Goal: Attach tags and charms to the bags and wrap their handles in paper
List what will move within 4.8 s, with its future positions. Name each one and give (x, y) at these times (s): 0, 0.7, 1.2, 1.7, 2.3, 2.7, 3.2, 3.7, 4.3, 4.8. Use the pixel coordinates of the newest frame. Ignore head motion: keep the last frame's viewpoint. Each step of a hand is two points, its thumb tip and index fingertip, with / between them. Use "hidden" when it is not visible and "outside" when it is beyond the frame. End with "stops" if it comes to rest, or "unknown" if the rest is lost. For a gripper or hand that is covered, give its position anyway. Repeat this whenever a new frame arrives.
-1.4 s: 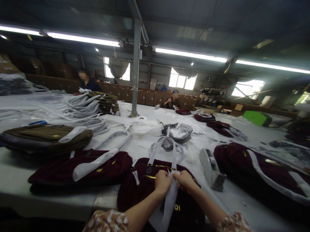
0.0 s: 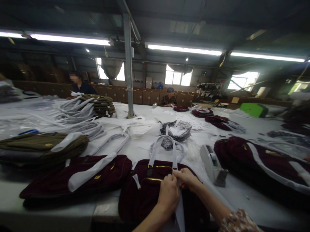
white paper strap wrap: (179, 208) (172, 201) (172, 197) (173, 195) (175, 193) (175, 193) (175, 198) (177, 196) (176, 197) (173, 196)
left hand: (174, 184)/(178, 179) (176, 175)/(178, 178) (176, 176)/(175, 180) unknown
right hand: (173, 171)/(177, 176) (175, 170)/(178, 176) (176, 171)/(180, 177) (220, 162)/(220, 167) (226, 170)/(226, 173) (225, 177)/(226, 184) (224, 184)/(227, 192) (176, 174)/(178, 182) (175, 174)/(183, 183) (175, 173)/(180, 175)

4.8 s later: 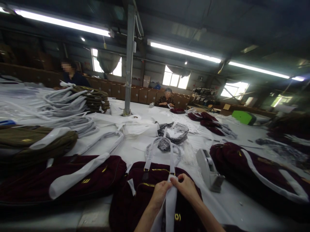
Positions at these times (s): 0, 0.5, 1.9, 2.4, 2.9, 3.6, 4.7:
white paper strap wrap: (170, 204) (167, 204) hidden hidden (165, 216) (170, 216) (170, 215)
right hand: (173, 178)/(178, 180) (173, 182)/(174, 189) unknown

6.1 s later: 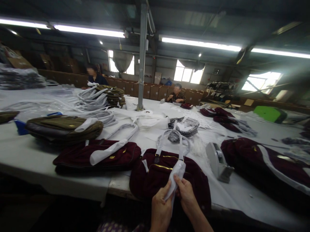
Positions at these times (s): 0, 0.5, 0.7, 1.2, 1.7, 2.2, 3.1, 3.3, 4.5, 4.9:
left hand: (173, 192)/(172, 181) (173, 195)/(177, 192) (171, 194)/(168, 181) (172, 195)/(174, 187) (173, 194)/(177, 192) (177, 192)/(175, 191) (174, 187)/(177, 199) (175, 187)/(177, 198) unknown
right hand: (174, 175)/(174, 183) (175, 175)/(176, 185) (175, 175)/(176, 184) (175, 175)/(176, 185) (175, 174)/(176, 184) (175, 174)/(175, 182) (173, 183)/(172, 190) (174, 184)/(172, 189) (229, 163)/(229, 165) (230, 174)/(229, 177)

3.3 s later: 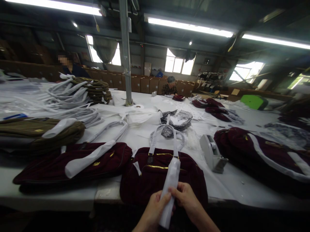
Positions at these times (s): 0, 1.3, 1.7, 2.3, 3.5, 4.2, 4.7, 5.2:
right hand: (169, 186)/(168, 191) (223, 155)/(223, 156) (225, 165)/(223, 168) (227, 173)/(225, 177) (170, 188)/(178, 201) (172, 186)/(178, 180) (173, 189)/(176, 199) (173, 188)/(172, 192)

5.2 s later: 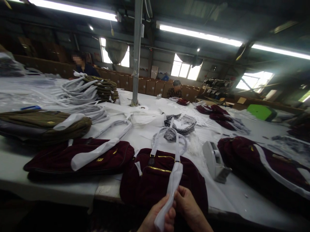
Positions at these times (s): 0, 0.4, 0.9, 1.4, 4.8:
burgundy handbag with gold zippers: (164, 180) (164, 180) (164, 180) (164, 180) (128, 151)
white paper strap wrap: (170, 195) (170, 190) (173, 186) (173, 186) (135, 161)
right hand: (174, 192)/(172, 197) (173, 193)/(170, 195) (188, 187)/(187, 185) (188, 149)/(189, 146) (160, 132)/(165, 122)

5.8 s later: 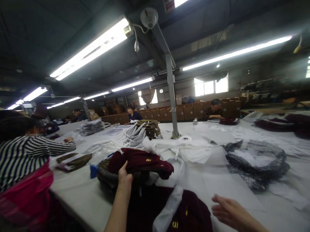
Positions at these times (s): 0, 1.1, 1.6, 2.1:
burgundy handbag with gold zippers: (140, 164) (162, 212) (164, 208) (164, 213)
white paper strap wrap: hidden (172, 216) (174, 209) (174, 204)
right hand: (215, 195)/(214, 201) (188, 223)/(174, 206) outside/(187, 204) (203, 227)/(187, 212)

